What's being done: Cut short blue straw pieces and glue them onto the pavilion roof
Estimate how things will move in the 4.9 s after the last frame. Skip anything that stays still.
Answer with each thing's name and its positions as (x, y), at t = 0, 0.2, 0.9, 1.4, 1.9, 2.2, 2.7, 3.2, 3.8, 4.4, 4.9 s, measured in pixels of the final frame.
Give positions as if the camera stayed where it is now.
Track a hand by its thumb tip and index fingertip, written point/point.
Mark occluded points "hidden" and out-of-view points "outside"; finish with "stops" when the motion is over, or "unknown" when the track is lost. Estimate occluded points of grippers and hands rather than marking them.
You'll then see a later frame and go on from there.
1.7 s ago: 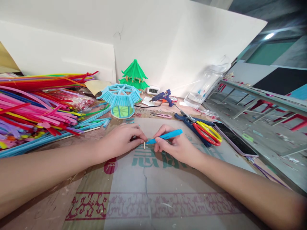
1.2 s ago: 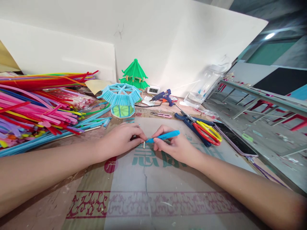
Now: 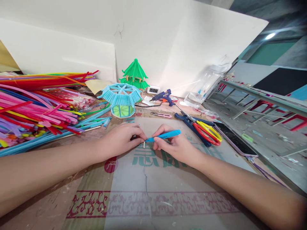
blue marker pen: (164, 136) (164, 139) (163, 137) (164, 138) (170, 133) (170, 130) (168, 136) (170, 133) (170, 132) (169, 134) (175, 133)
short pale wooden stick: (144, 144) (144, 145) (144, 145) (144, 145) (144, 142) (144, 142) (145, 141) (147, 143) (149, 142) (152, 145) (148, 142)
left hand: (143, 139)/(145, 141) (143, 139)/(145, 141) (143, 139)/(145, 141) (143, 139)/(145, 142) (140, 140)/(147, 133) (144, 147)/(144, 140) (146, 148)/(144, 140) (145, 148)/(146, 140) (147, 148)/(152, 137) (150, 152)/(155, 138) (147, 149)/(146, 140)
right hand: (153, 140)/(154, 139) (152, 142)/(155, 142) (153, 140)/(155, 141) (153, 141)/(155, 141) (158, 135)/(159, 132) (157, 133)/(165, 131) (156, 137)/(156, 137) (159, 131)/(156, 132) (157, 135)/(157, 129) (155, 142)/(157, 132) (163, 128)/(158, 132)

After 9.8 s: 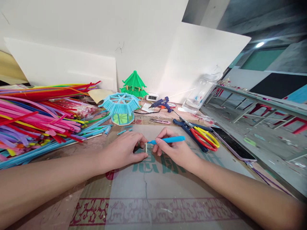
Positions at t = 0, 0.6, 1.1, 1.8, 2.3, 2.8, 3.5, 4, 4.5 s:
left hand: (145, 155)/(144, 148) (146, 155)/(144, 146) (146, 155)/(144, 147) (146, 155)/(144, 146) (146, 154)/(144, 147) (145, 154)/(144, 146) (147, 155)/(145, 145) (150, 157)/(152, 146) (147, 154)/(150, 145)
right hand: (154, 139)/(159, 141) (153, 140)/(159, 142) (153, 141)/(159, 143) (151, 145)/(158, 146) (151, 145)/(159, 146) (152, 145)/(158, 145) (157, 140)/(155, 139) (153, 148)/(156, 138) (150, 146)/(153, 137)

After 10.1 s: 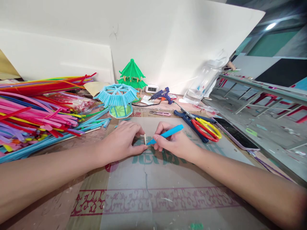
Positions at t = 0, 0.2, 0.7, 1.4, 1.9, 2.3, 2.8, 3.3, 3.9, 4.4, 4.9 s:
blue marker pen: (166, 135) (165, 134) (165, 134) (165, 132) (170, 131) (169, 133) (171, 130) (171, 133) (167, 133) stops
right hand: (149, 139)/(158, 138) (150, 136)/(157, 136) (149, 136)/(157, 137) (151, 133)/(157, 135) (156, 132)/(153, 131) (152, 133)/(162, 131) (154, 130)/(159, 126) (152, 131)/(159, 133) (152, 133)/(158, 134) (150, 135)/(158, 135) (150, 137)/(158, 136)

